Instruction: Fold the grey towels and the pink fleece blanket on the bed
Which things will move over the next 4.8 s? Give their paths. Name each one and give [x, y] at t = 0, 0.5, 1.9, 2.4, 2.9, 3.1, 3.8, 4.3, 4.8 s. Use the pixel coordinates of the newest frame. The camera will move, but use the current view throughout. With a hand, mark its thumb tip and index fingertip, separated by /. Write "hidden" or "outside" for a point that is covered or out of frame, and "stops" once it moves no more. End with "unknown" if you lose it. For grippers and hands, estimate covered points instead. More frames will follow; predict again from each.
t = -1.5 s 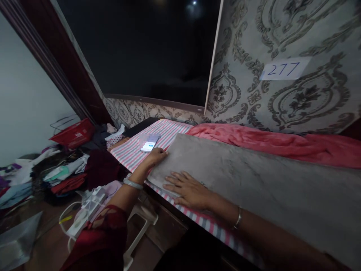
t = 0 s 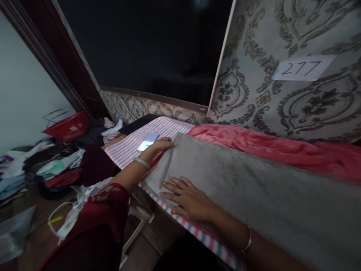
left hand: [178, 146]/[173, 144] [161, 166]/[160, 167] [189, 159]/[191, 147] [256, 166]/[249, 154] [266, 172]/[263, 158] [267, 172]/[263, 158] [272, 176]/[266, 158] [277, 177]/[267, 158] [296, 202]/[298, 187]
right hand: [169, 214]/[160, 195] [169, 209]/[162, 190] [211, 209]/[203, 185] outside outside outside outside outside outside

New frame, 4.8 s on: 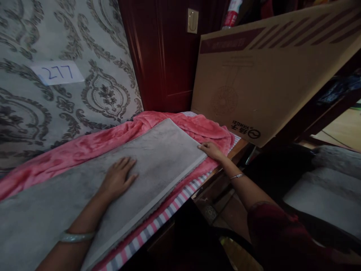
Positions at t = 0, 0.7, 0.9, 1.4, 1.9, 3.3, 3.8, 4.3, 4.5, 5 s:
left hand: [136, 174]/[136, 162] [167, 195]/[171, 175] [167, 178]/[171, 162] [165, 160]/[166, 148] [168, 126]/[166, 121] [167, 122]/[166, 118] unknown

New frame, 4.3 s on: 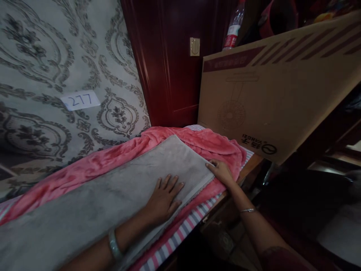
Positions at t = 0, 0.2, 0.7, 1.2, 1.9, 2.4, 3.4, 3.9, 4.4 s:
grey towel: [107, 203] [107, 203] [107, 203] [118, 213] [127, 214] [124, 212] [116, 220] [118, 220] [117, 223]
left hand: [181, 202]/[185, 184] [179, 203]/[184, 186] [169, 206]/[174, 191] [162, 218]/[165, 195] [120, 185]/[130, 179] [129, 176]/[129, 168] [109, 191]/[112, 184] [106, 194]/[107, 182] [105, 195]/[103, 183]
right hand: [206, 164]/[208, 168] [206, 164]/[208, 168] [206, 165]/[208, 168] [205, 167]/[207, 170] [144, 229]/[138, 230] [153, 223]/[142, 224] [132, 259]/[118, 250] [132, 258]/[119, 262] [123, 260]/[116, 251]

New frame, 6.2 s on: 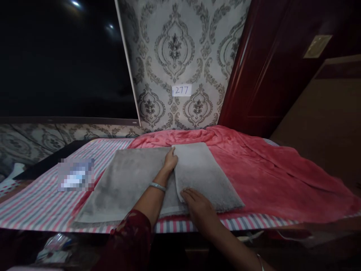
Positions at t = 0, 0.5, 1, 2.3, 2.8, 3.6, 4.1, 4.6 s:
left hand: [176, 158]/[175, 146] [167, 157]/[169, 145] [168, 155]/[169, 147] [175, 153]/[175, 145] [186, 160]/[182, 152] [197, 144]/[198, 141] [206, 157]/[207, 150] [197, 162]/[198, 154]
right hand: [192, 203]/[179, 194] [175, 201]/[167, 196] [181, 200]/[175, 189] [229, 201]/[220, 186] [197, 198]/[189, 180] [198, 201]/[189, 179] [197, 198]/[190, 179] [198, 197]/[189, 181]

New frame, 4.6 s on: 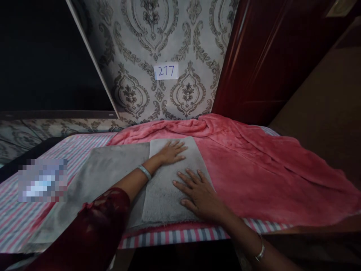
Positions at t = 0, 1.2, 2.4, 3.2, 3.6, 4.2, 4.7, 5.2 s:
left hand: [185, 158]/[187, 148] [159, 148]/[160, 142] [201, 213]/[215, 206] [175, 237]/[189, 219] [179, 227]/[187, 213] [173, 245]/[179, 230] [74, 204]/[74, 195] [75, 192]/[69, 195]
right hand: [182, 201]/[172, 183] [164, 216]/[152, 201] [179, 143]/[174, 138] [164, 188]/[153, 180] [155, 151]/[150, 145] [158, 178]/[150, 167] [162, 196]/[153, 184] [161, 195]/[154, 183]

